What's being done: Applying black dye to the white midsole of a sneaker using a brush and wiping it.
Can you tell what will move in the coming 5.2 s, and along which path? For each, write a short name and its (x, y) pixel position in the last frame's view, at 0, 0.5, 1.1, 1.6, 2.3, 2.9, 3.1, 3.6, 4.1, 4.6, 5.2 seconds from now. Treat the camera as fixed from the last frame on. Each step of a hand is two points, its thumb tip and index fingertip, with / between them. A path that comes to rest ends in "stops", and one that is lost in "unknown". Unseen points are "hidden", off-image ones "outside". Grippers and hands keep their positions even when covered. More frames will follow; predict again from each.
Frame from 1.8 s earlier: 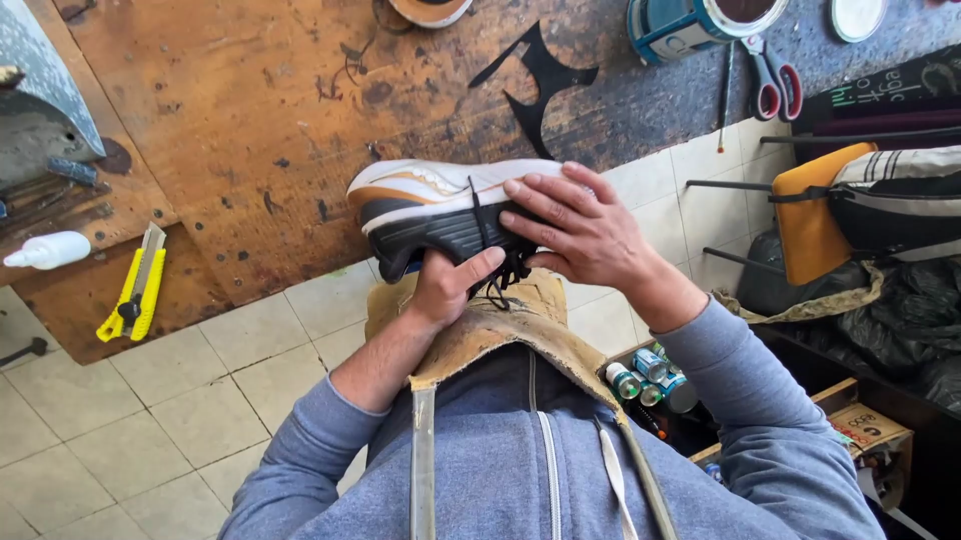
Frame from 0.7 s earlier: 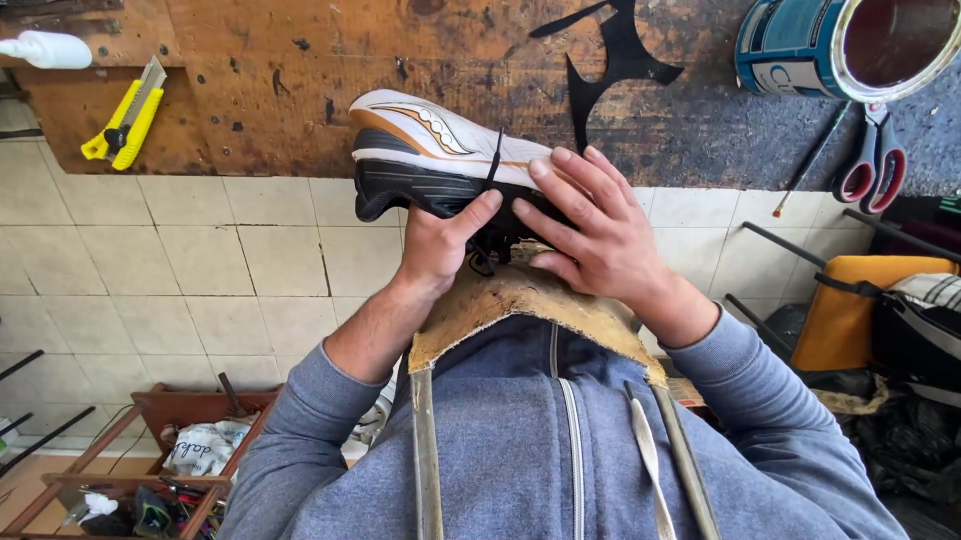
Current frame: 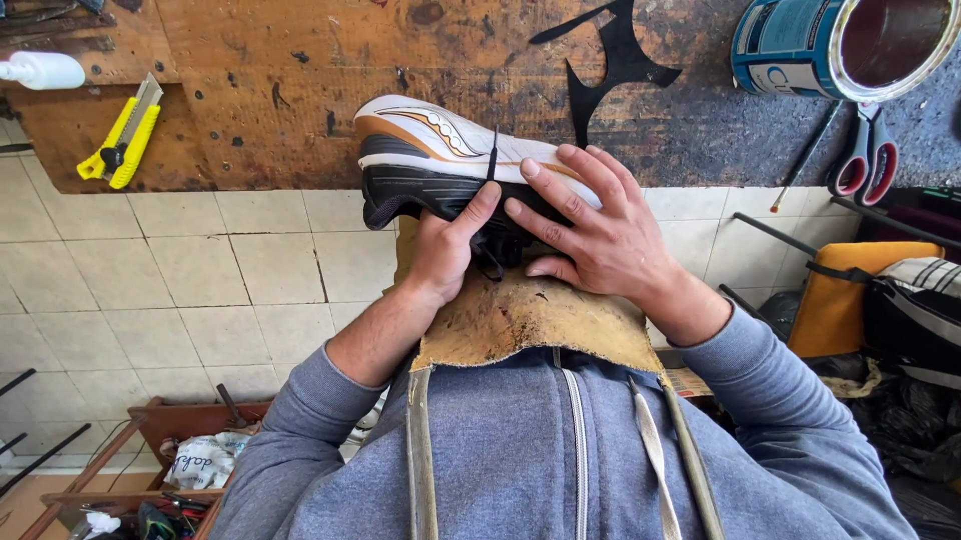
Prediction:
left hand: (498, 176)/(494, 171) (486, 171)/(484, 176) (473, 176)/(479, 175) (467, 187)/(504, 168) (451, 211)/(488, 192) (442, 211)/(477, 192) (442, 204)/(479, 189) (447, 191)/(488, 176) (500, 237)/(517, 205) (503, 231)/(519, 201) (491, 238)/(517, 195)
right hand: (525, 275)/(503, 206) (523, 257)/(503, 192) (528, 269)/(507, 198) (554, 259)/(539, 195) (579, 259)/(565, 204) (594, 264)/(579, 214) (583, 257)/(572, 200) (565, 257)/(548, 196) (585, 234)/(610, 158) (532, 214)/(532, 191) (522, 210)/(516, 215)

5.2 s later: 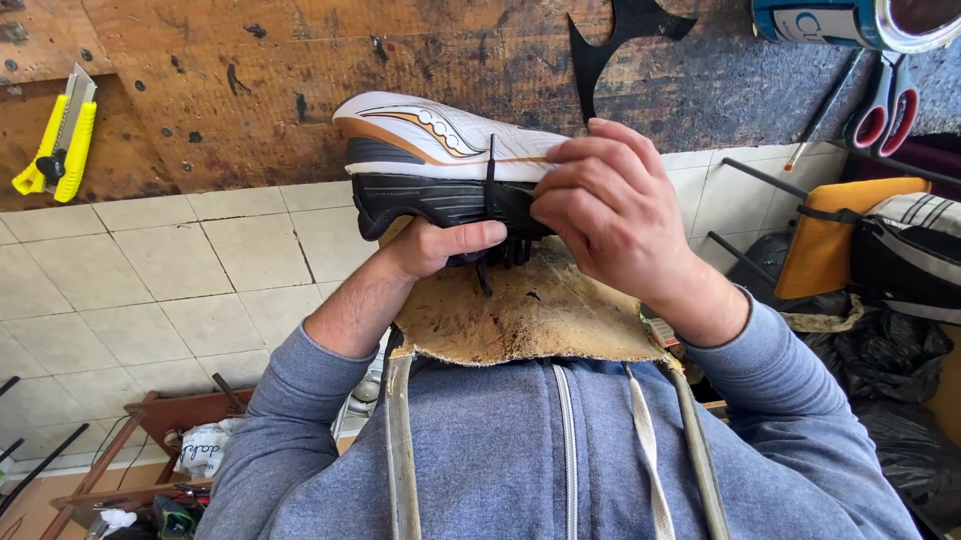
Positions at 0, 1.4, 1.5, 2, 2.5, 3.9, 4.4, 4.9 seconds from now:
black sneaker with white midsole: (478, 175) (521, 167) (519, 169) (508, 171) (513, 175) (515, 127) (525, 122) (527, 116)
thin dark-handled paintbrush: (824, 105) (824, 105) (824, 105) (835, 80) (851, 212) (643, 125) stops
left hand: (500, 228)/(525, 177) (517, 210)/(526, 165) (519, 218)/(529, 161) (502, 202)/(499, 155) (511, 188)/(484, 136) (525, 176)/(550, 157) (558, 185)/(573, 188) (575, 197)/(570, 204)
right hand: (542, 202)/(533, 206) (839, 122)/(890, 100) (841, 117)/(891, 95) (821, 97)/(847, 85) (844, 204)/(866, 202) (600, 219)/(605, 142) stops

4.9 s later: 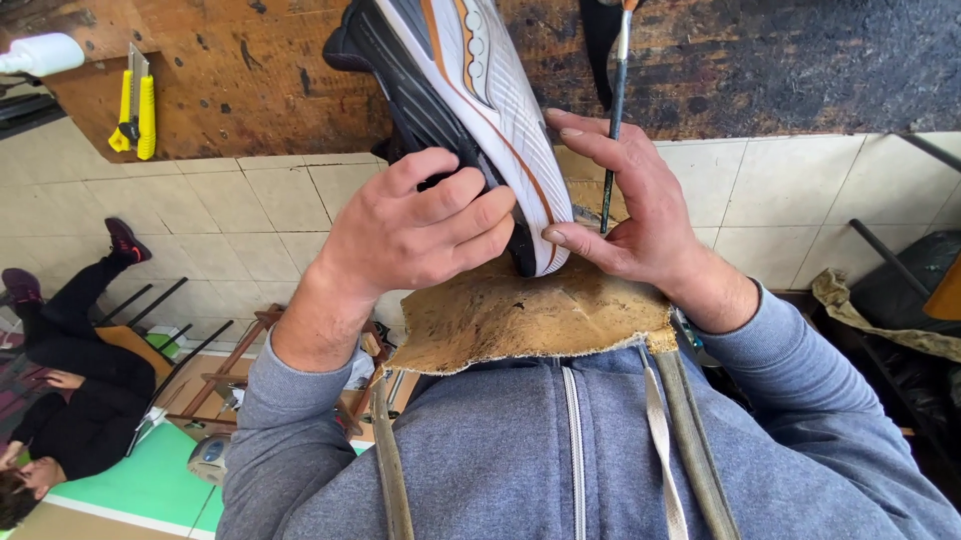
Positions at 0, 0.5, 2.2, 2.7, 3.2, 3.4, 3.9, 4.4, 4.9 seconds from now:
black sneaker with white midsole: (458, 114) (460, 117) (496, 73) (493, 52) (468, 75) (466, 77) (463, 83) (457, 79) (456, 73)
thin dark-handled paintbrush: (616, 117) (624, 122) hidden hidden hidden hidden (657, 223) (586, 198) (527, 202)
left hand: (501, 210)/(504, 215) (499, 184)/(496, 202) (528, 166)/(519, 196) (511, 161)/(516, 181) (485, 174)/(493, 193) (488, 176)/(497, 192) (492, 194)/(507, 193) (487, 196)/(506, 193) (486, 201)/(509, 191)

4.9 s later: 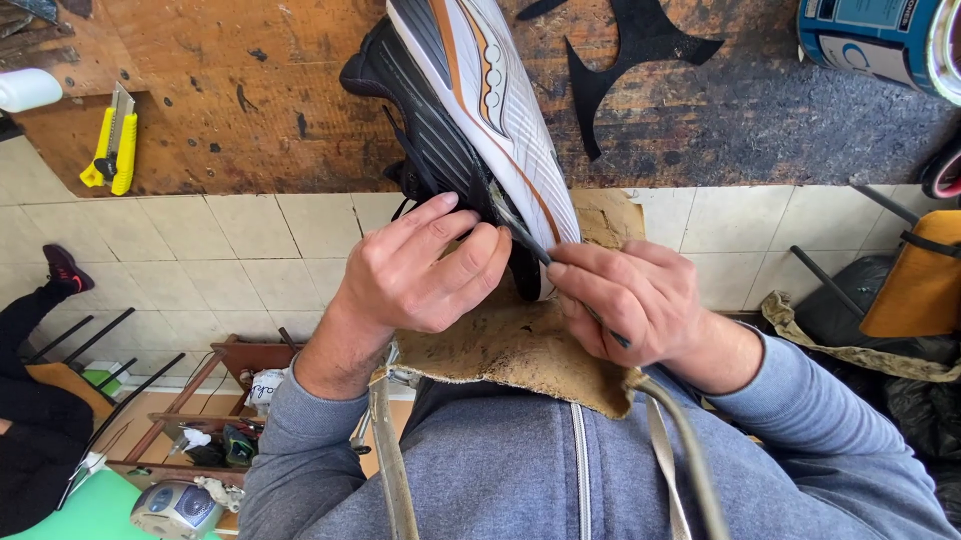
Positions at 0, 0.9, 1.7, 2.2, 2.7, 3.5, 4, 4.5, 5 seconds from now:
black sneaker with white midsole: (468, 138) (471, 136) (473, 137) (486, 140) (493, 149) (509, 137) (518, 131) (486, 141) (475, 142)
thin dark-handled paintbrush: (550, 264) (535, 254) (535, 246) (741, 467) outside outside outside (820, 134) (614, 262)
left hand: (498, 253)/(514, 241) (498, 247)/(512, 241) (503, 238)/(511, 244) (499, 242)/(510, 245) (496, 236)/(513, 250) (510, 226)/(524, 245) (517, 223)/(532, 241) (512, 236)/(516, 240) (499, 235)/(516, 237)
right hand: (567, 298)/(553, 272) (554, 293)/(536, 265) (559, 283)/(539, 255) (795, 520)/(762, 477) outside outside outside outside (627, 277)/(613, 264)

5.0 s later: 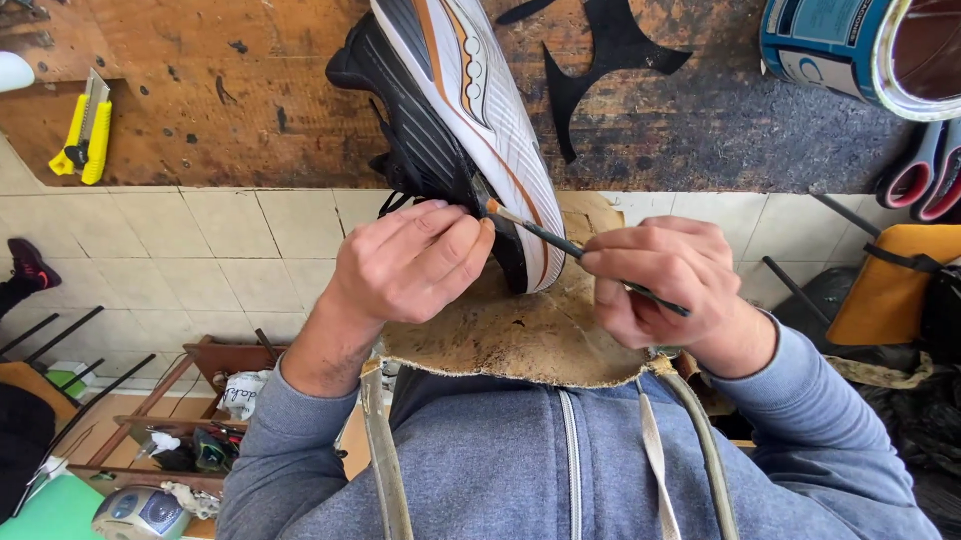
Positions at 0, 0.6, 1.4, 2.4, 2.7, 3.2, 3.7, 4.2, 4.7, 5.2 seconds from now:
black sneaker with white midsole: (455, 138) (446, 135) (445, 131) (448, 127) (448, 127) (462, 129) (463, 129) (464, 133) (458, 143) (438, 162)
thin dark-handled paintbrush: (587, 258) (537, 264) (535, 269) (489, 216) (495, 228) (494, 222) (495, 223) (513, 244) (568, 276) (576, 141)
left hand: (477, 229)/(493, 232) (468, 224)/(489, 228) (468, 229)/(489, 230) (477, 231)/(482, 236) (478, 230)/(483, 235) (482, 234)/(481, 240) (483, 231)/(481, 243) (483, 232)/(490, 239) (471, 235)/(488, 238) (456, 265)/(425, 258)
right hand: (599, 273)/(585, 260) (551, 286)/(539, 277) (542, 301)/(537, 281) (505, 254)/(484, 231) (517, 266)/(494, 239) (511, 266)/(487, 240) (509, 275)/(485, 240) (530, 270)/(517, 249) (577, 288)/(561, 281) (566, 222)/(562, 179)

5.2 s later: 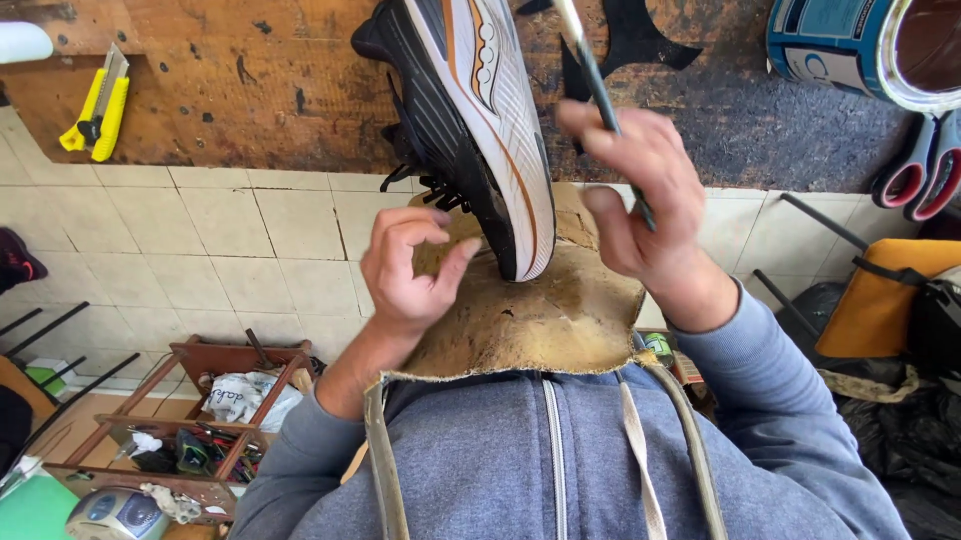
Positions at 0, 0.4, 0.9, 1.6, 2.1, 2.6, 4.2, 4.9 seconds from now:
black sneaker with white midsole: (468, 123) (451, 129) (405, 136) (415, 121) (447, 120) (471, 125) (494, 110) (475, 117)
thin dark-handled paintbrush: (604, 105) (536, 34) outside (686, 135) (686, 137) (789, 209) outside hidden
left hand: (471, 240)/(440, 234) (517, 284)/(470, 203) (336, 258)/(343, 148) (325, 160)/(334, 112) (407, 117)/(394, 113) (403, 113)/(395, 123) (406, 105)/(397, 108) (392, 110)/(382, 123)
right hand: (590, 186)/(589, 142) (503, 135)/(510, 48) (492, 143)/(559, 10) (549, 182)/(637, 157) (555, 184)/(644, 153) (690, 272)/(737, 219) outside unknown

